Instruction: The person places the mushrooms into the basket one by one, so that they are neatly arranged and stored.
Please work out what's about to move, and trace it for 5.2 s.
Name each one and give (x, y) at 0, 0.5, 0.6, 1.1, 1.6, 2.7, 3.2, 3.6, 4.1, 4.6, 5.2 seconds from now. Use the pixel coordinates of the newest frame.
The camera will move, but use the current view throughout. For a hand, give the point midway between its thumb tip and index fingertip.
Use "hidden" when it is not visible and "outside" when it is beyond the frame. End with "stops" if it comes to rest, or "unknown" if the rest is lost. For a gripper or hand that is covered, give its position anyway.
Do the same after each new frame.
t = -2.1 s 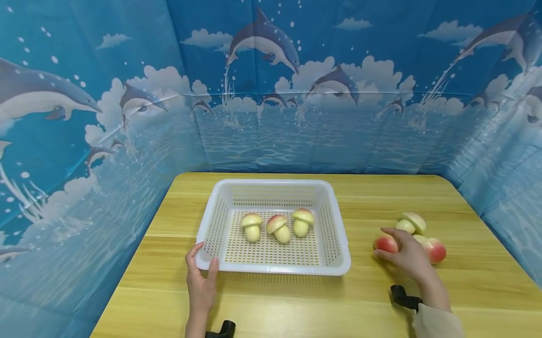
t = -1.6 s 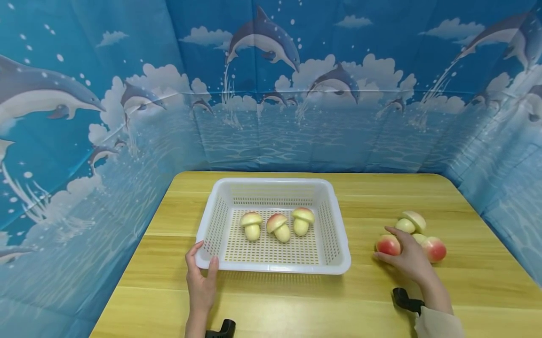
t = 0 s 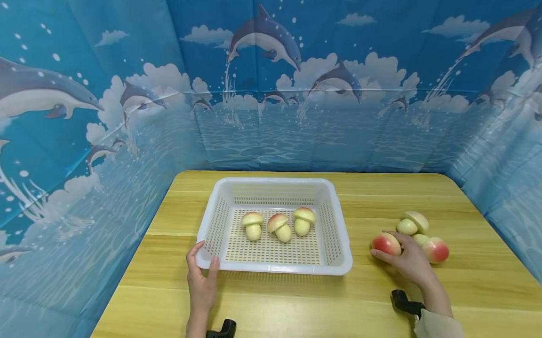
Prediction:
red-capped toy mushroom: (386, 244) (386, 241) (386, 241) (383, 232) (372, 225) (349, 216) (344, 214) (337, 211) (325, 207) (311, 201) (290, 201)
right hand: (386, 240) (385, 237) (386, 236) (383, 229) (374, 222) (347, 215) (342, 213) (336, 211) (324, 209) (311, 203) (290, 206)

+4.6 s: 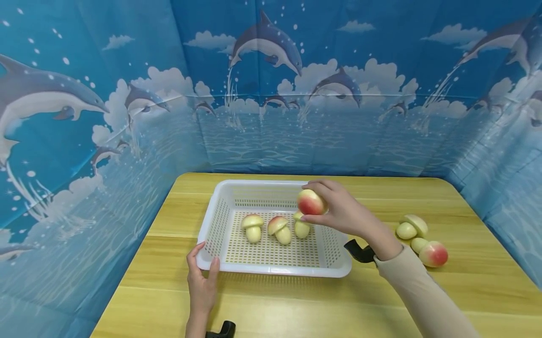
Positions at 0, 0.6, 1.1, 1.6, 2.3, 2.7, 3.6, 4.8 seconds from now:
red-capped toy mushroom: (311, 203) (290, 203) (275, 217) (268, 222) (266, 218) (265, 216) (266, 217) (263, 221)
right hand: (311, 206) (290, 208) (276, 223) (272, 228) stops

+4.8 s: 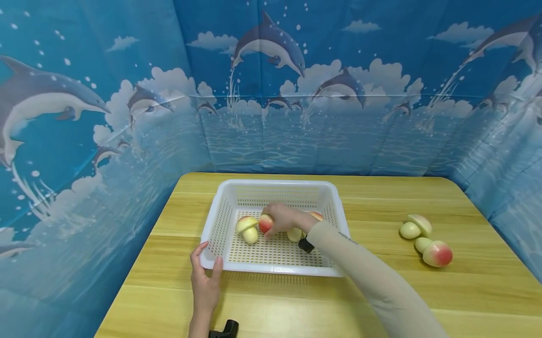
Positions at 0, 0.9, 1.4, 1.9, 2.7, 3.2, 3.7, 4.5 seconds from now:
right hand: (272, 229) (270, 230) (270, 230) (269, 228) (268, 224) (274, 218) (282, 201) (310, 185)

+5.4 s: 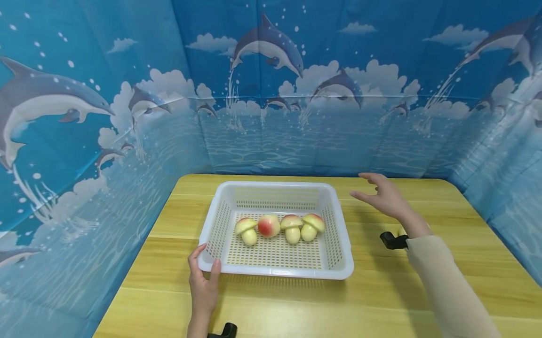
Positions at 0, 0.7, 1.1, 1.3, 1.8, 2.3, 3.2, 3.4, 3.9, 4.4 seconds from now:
right hand: (365, 184) (405, 194) (419, 205) (422, 207) (423, 216) (424, 222) stops

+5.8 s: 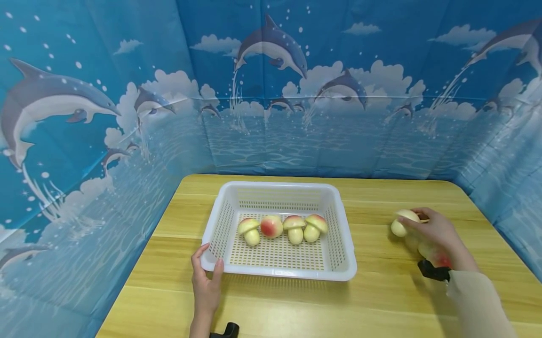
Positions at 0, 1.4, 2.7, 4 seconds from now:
red-capped toy mushroom: (404, 223) (375, 198) (335, 188) (289, 207)
right hand: (414, 215) (385, 192) (342, 183) (292, 202)

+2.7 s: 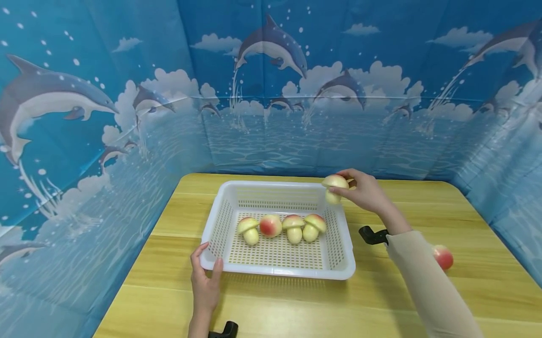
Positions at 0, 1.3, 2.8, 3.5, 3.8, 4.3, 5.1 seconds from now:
red-capped toy mushroom: (335, 188) (288, 206) (268, 233) (268, 237) (269, 236) (268, 238) (267, 241)
right hand: (342, 182) (291, 201) (269, 230) (270, 235) stops

